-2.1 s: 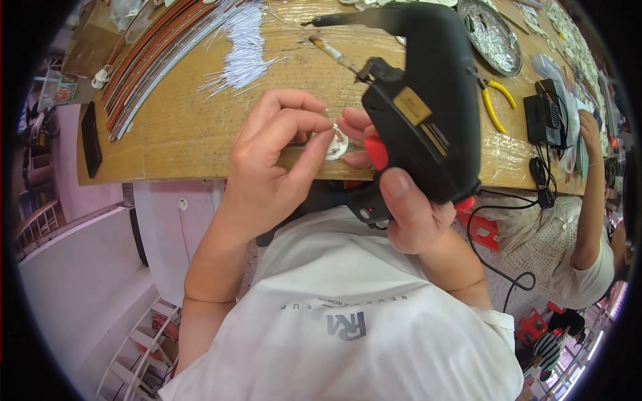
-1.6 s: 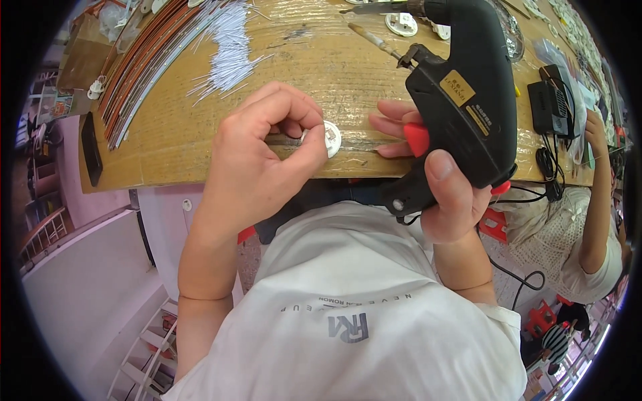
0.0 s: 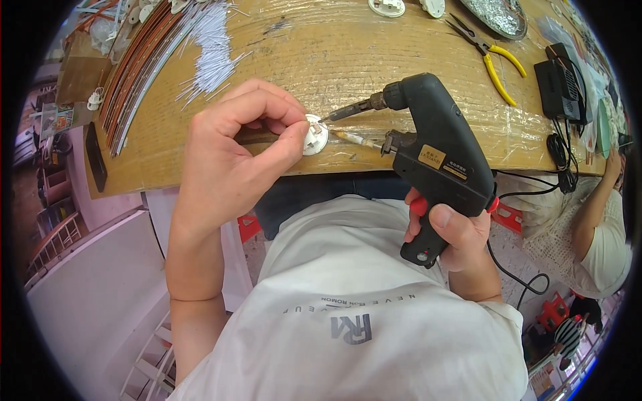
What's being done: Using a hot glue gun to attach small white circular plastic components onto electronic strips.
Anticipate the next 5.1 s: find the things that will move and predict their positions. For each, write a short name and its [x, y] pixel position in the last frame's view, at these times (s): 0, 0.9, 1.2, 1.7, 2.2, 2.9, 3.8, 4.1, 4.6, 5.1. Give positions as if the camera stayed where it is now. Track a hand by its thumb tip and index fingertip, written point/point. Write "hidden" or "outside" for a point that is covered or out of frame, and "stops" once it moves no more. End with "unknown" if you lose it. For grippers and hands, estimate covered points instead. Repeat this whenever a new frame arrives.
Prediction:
black soldering gun with red trigger: [444, 152] [443, 141] stops
right hand: [433, 214]/[416, 175] [437, 202]/[419, 165] stops

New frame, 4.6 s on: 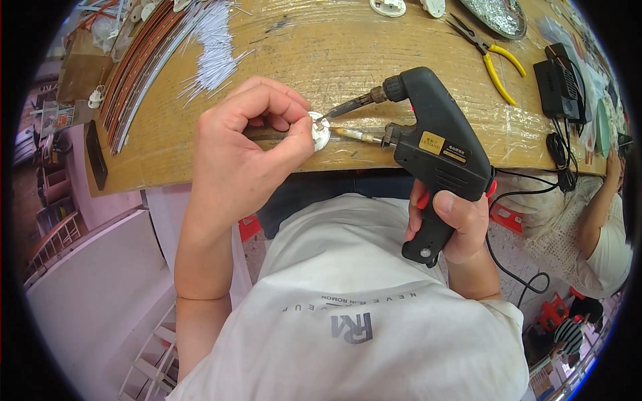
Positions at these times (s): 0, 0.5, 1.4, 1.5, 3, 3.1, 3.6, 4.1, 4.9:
black soldering gun with red trigger: [443, 139] [444, 140] hidden hidden [455, 139] [454, 139] [454, 141] [455, 140] [455, 84]
left hand: [300, 122]/[299, 125] [302, 124]/[299, 123] [300, 124]/[296, 124] [299, 124]/[295, 124] [302, 125]/[297, 123] [302, 125]/[297, 123] [301, 125]/[298, 121] [299, 123]/[297, 125] [296, 110]/[288, 96]

